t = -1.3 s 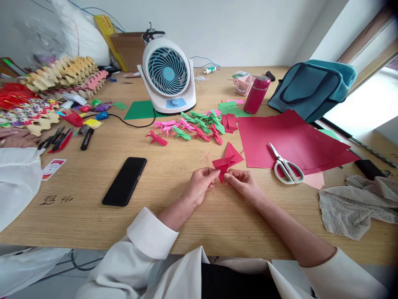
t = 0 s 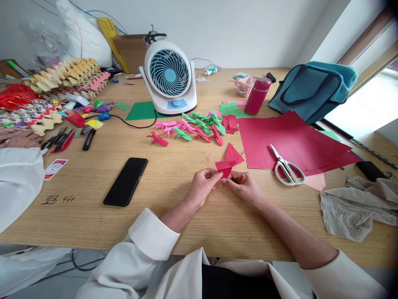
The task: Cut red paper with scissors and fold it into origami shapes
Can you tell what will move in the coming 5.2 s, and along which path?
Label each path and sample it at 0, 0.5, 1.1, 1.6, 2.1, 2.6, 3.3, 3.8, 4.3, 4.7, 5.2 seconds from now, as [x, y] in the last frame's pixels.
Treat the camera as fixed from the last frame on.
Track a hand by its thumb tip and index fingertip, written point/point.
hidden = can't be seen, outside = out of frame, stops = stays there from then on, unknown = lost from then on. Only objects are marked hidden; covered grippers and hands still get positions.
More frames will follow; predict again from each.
right hand: [221, 181]/[228, 187] [222, 181]/[228, 188] [221, 181]/[230, 187] [222, 181]/[229, 187] [228, 188]/[235, 192] [229, 175]/[229, 175] [232, 172]/[236, 177] [232, 172]/[237, 177] [233, 171]/[236, 177] [233, 172]/[235, 177] [227, 176]/[228, 178]

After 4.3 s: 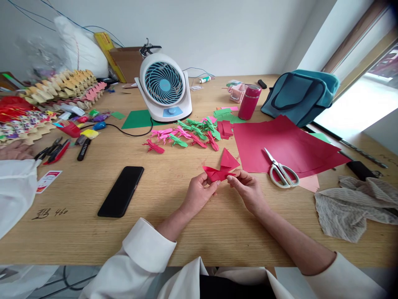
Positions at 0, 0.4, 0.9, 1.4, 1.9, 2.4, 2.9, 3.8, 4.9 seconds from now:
left hand: [222, 182]/[220, 179] [222, 181]/[220, 180] [222, 181]/[221, 181] [224, 183]/[220, 182] [222, 183]/[221, 182] [221, 183]/[219, 184] [221, 184]/[219, 185] [224, 182]/[218, 186] [223, 182]/[214, 187]
right hand: [228, 177]/[231, 183] [227, 177]/[231, 183] [223, 181]/[224, 184] [224, 179]/[228, 186] [224, 179]/[227, 186] [221, 182]/[224, 186] [221, 182]/[221, 183] [223, 179]/[221, 180] [222, 181]/[224, 185]

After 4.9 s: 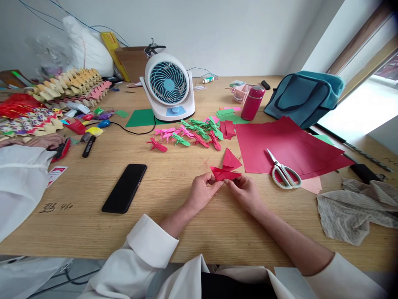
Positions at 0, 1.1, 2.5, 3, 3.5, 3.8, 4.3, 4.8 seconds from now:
left hand: [226, 182]/[216, 186] [222, 179]/[215, 184] [224, 178]/[217, 183] [225, 178]/[218, 183] [224, 178]/[218, 184] [224, 178]/[219, 183] [224, 178]/[217, 183] [220, 175]/[214, 180]

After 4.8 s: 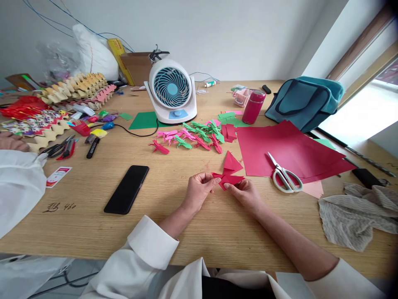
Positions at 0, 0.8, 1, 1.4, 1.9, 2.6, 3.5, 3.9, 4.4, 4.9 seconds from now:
folded red origami paper: [228, 180] [225, 180] [226, 179] [225, 182] [224, 193] [220, 198] [221, 189] [220, 192] [220, 193] [221, 182]
left hand: [221, 178]/[215, 182] [206, 166]/[202, 170] [224, 180]/[219, 181] [224, 184]/[217, 188] [221, 185]/[217, 189] [220, 187]/[218, 192] [222, 184]/[219, 188] [222, 183]/[219, 189] [222, 183]/[218, 190] [220, 183]/[221, 183]
right hand: [224, 184]/[221, 185] [223, 185]/[224, 189] [224, 184]/[223, 187] [228, 180]/[228, 181] [224, 184]/[227, 187] [227, 182]/[231, 193] [226, 183]/[228, 186] [224, 186]/[226, 189] [224, 186]/[228, 191] [230, 182]/[229, 181]

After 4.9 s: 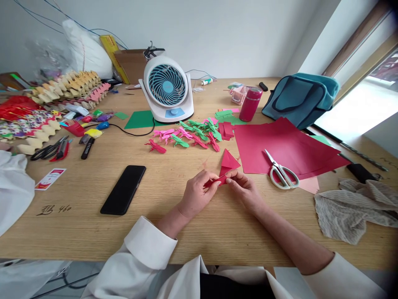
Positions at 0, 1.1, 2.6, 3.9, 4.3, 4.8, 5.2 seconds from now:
left hand: [217, 181]/[218, 182] [222, 187]/[223, 184] [217, 177]/[215, 178] [222, 182]/[220, 184] [221, 181]/[218, 185] [216, 176]/[213, 180] [214, 174]/[211, 179]

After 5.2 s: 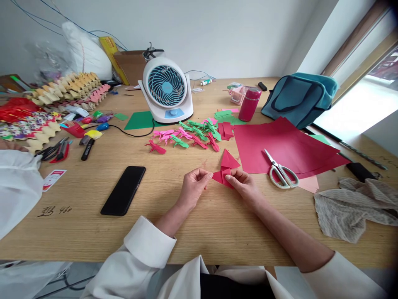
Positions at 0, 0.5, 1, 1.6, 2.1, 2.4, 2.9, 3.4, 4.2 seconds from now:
folded red origami paper: [223, 177] [225, 180] [220, 177] [218, 174] [220, 170] [222, 172] [223, 182] [224, 188] [223, 184]
left hand: [214, 174]/[211, 179] [217, 176]/[214, 181] [211, 172]/[207, 176] [210, 170]/[204, 176] [210, 170]/[205, 175] [212, 175]/[209, 179] [214, 179]/[213, 184] [216, 184]/[217, 188] [221, 180]/[220, 186]
right hand: [226, 175]/[226, 180] [222, 180]/[223, 183] [223, 180]/[229, 187] [222, 181]/[226, 190] [228, 177]/[236, 185] [231, 172]/[233, 180] [226, 179]/[228, 183] [225, 181]/[221, 182] [230, 178]/[234, 184]

